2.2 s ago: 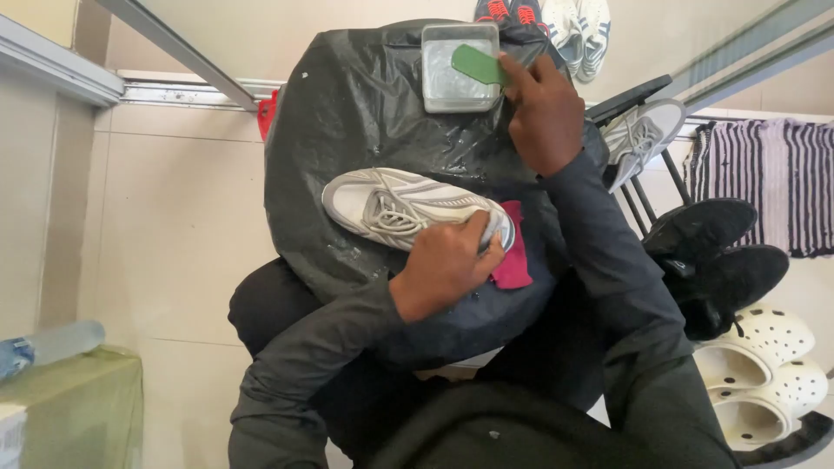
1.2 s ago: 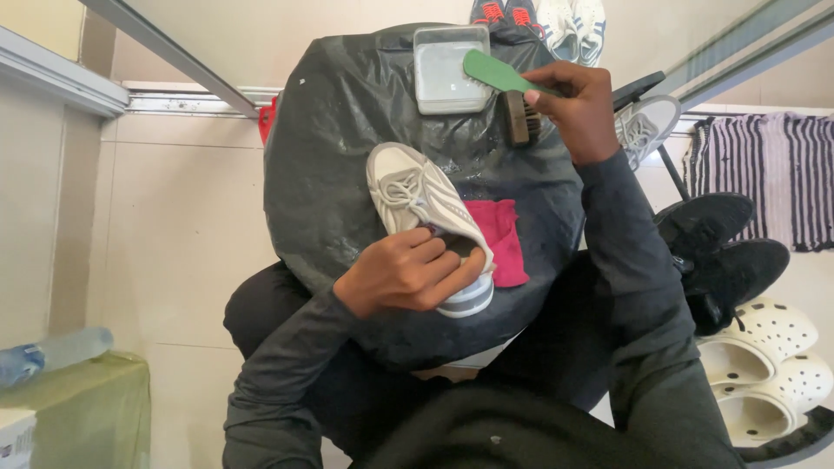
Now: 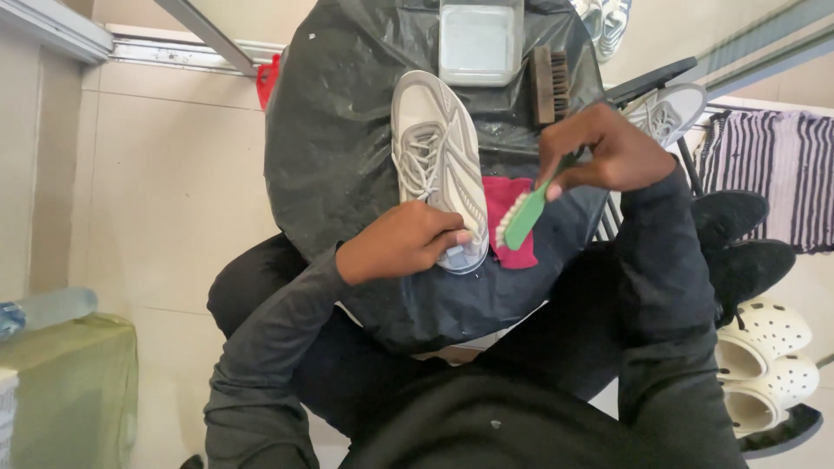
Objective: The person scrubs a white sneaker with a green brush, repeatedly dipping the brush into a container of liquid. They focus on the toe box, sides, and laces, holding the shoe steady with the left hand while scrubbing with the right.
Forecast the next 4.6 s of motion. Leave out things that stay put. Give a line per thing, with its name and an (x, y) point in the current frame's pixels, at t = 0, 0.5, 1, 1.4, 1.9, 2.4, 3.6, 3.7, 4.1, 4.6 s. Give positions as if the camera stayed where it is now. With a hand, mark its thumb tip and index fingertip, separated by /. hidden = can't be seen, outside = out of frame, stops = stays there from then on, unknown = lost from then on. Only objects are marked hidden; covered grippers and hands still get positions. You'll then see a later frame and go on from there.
green scrub brush: (536, 202) (511, 219) (499, 227) (501, 218) (500, 211) (494, 210) (489, 234) (499, 220) (495, 225) (490, 229)
left hand: (466, 235)/(454, 243) (464, 230)/(468, 237) (458, 240)/(465, 235) (456, 239)/(471, 222) (448, 239)/(467, 222) (443, 245)/(465, 223) (434, 250)/(460, 239) (435, 247)/(460, 237) (437, 246)/(463, 234) (438, 243)/(462, 230)
right hand: (541, 197)/(540, 184) (520, 204)/(509, 203) (500, 228)/(494, 213) (504, 216)/(501, 204) (503, 203)/(501, 195) (499, 207)/(499, 193) (492, 236)/(483, 218) (507, 213)/(498, 197) (503, 221)/(498, 193) (493, 231)/(496, 204)

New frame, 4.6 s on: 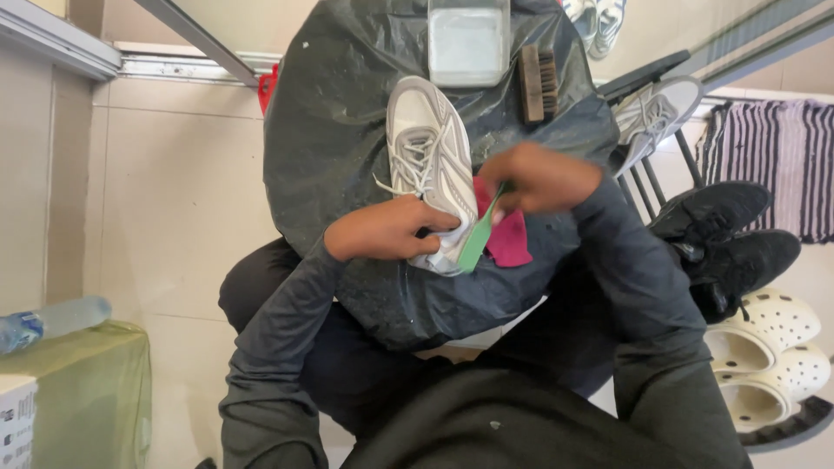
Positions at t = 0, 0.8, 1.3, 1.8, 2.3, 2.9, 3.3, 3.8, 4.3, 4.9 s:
green scrub brush: (485, 225) (494, 214) (481, 234) (503, 202) (484, 227) (482, 223) (477, 236) (497, 204) (480, 232) (490, 211)
left hand: (434, 241)/(457, 227) (450, 257)/(468, 225) (447, 256)/(465, 223) (445, 249)/(466, 222) stops
right hand: (487, 227)/(490, 200) (498, 208)/(497, 180) (482, 235)/(483, 211) (508, 197)/(508, 173) (484, 226)/(479, 198) (485, 222)/(477, 196) (477, 239)/(474, 216) (503, 193)/(503, 172) (480, 233)/(482, 208) (498, 202)/(495, 183)

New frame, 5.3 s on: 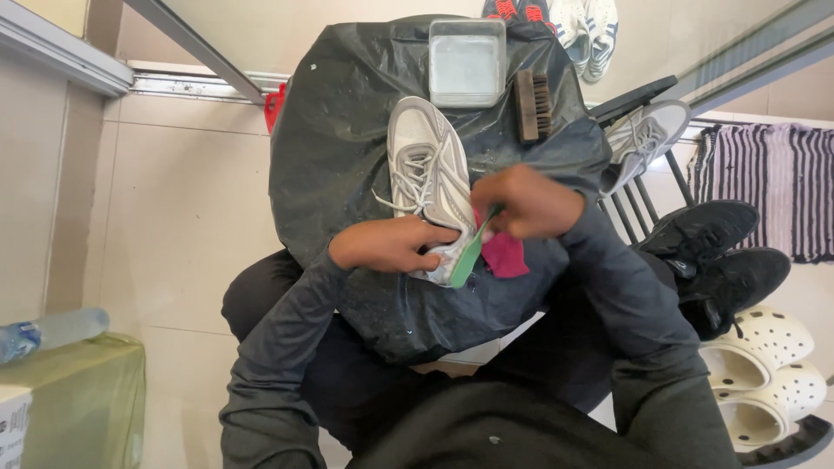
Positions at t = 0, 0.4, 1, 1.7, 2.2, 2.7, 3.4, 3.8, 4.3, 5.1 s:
green scrub brush: (476, 242) (473, 243) (478, 238) (480, 235) (483, 229) (474, 244) (500, 52) (472, 66) (467, 72) (479, 64)
left hand: (438, 258)/(463, 237) (438, 256)/(462, 237) (440, 258)/(465, 236) (441, 258)/(464, 239) (440, 259)/(466, 237) (441, 257)/(463, 238) (440, 265)/(435, 260) (442, 264)/(440, 259) stops
right hand: (479, 243)/(473, 221) (474, 241)/(472, 220) (481, 240)/(484, 214) (481, 239)/(484, 212) (487, 228)/(487, 203) (475, 245)/(476, 222) (513, 74)/(520, 64) (477, 85)/(483, 79) (469, 88)/(476, 85) (491, 77)/(495, 73)

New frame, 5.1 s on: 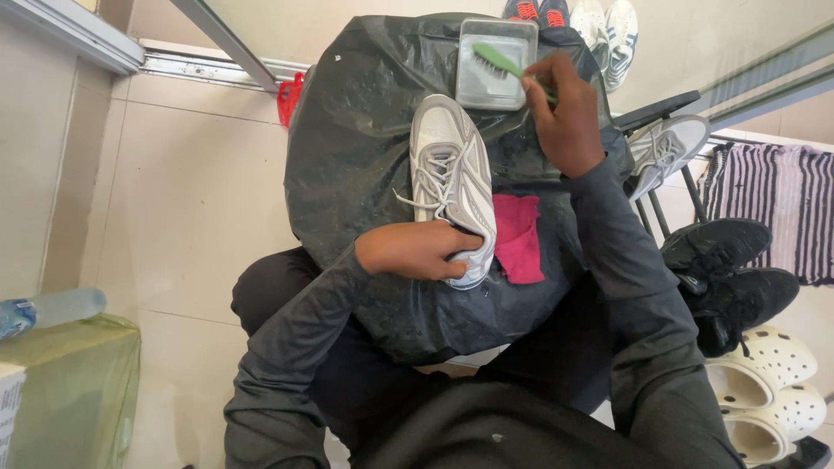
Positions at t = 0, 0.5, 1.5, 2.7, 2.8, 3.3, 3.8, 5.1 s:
green scrub brush: (513, 69) (535, 59) (519, 200) (512, 202) (511, 189) (506, 229) (506, 209) (493, 237)
left hand: (462, 269)/(464, 263) (485, 241)/(477, 248) (451, 228)/(451, 222) (438, 228)/(433, 219) (436, 227)/(430, 221) stops
right hand: (525, 82)/(529, 79) (552, 80)/(552, 62) (523, 189)/(523, 183) (518, 187)/(517, 181) (522, 175)/(521, 167) (506, 218)/(501, 213) (511, 187)/(508, 182) (502, 219)/(498, 207)

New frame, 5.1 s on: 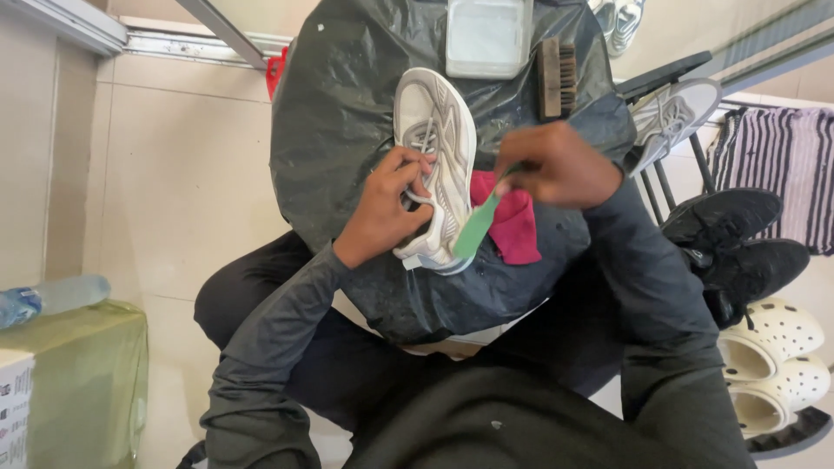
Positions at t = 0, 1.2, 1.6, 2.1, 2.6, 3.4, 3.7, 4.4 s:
green scrub brush: (487, 210) (500, 197) (507, 195) (497, 223) (503, 205) (538, 101) (553, 15) (520, 24)
left hand: (424, 203)/(417, 199) (449, 220)/(447, 194) (462, 220)/(462, 187) (465, 222)/(467, 184) (464, 224)/(467, 192) (466, 217)/(454, 213) stops
right hand: (496, 190)/(492, 178) (503, 174)/(499, 158) (505, 170)/(504, 153) (494, 199)/(485, 183) (506, 175)/(501, 160) (560, 86)/(565, 88) (580, 36)/(570, 34) (522, 45)/(525, 34)

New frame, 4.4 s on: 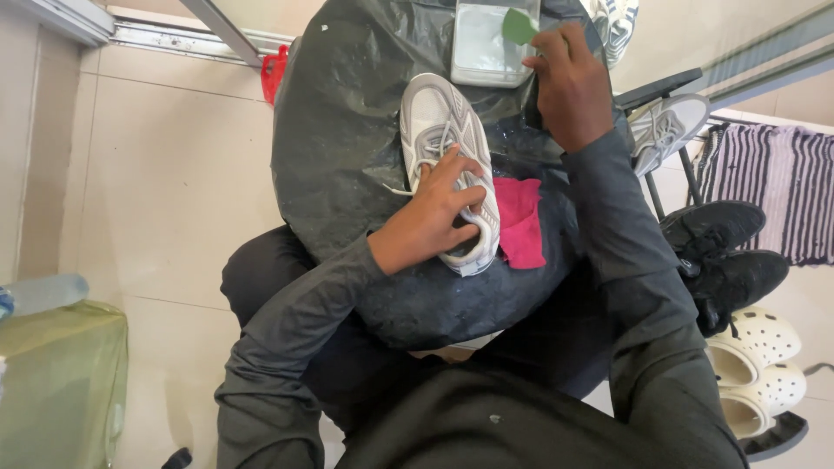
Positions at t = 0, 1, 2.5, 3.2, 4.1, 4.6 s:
green scrub brush: (529, 35) (527, 35) (540, 37) (543, 48) (501, 126) (499, 114)
left hand: (474, 225)/(466, 217) (454, 217)/(480, 192) (485, 209)/(471, 199) (466, 198)/(459, 181) (456, 200)/(450, 187) (456, 203)/(452, 190)
right hand: (529, 56)/(534, 45) (545, 46)/(535, 19) (557, 47)/(561, 38) (563, 61)/(557, 51) (520, 122)/(515, 114) (520, 112)/(517, 104)

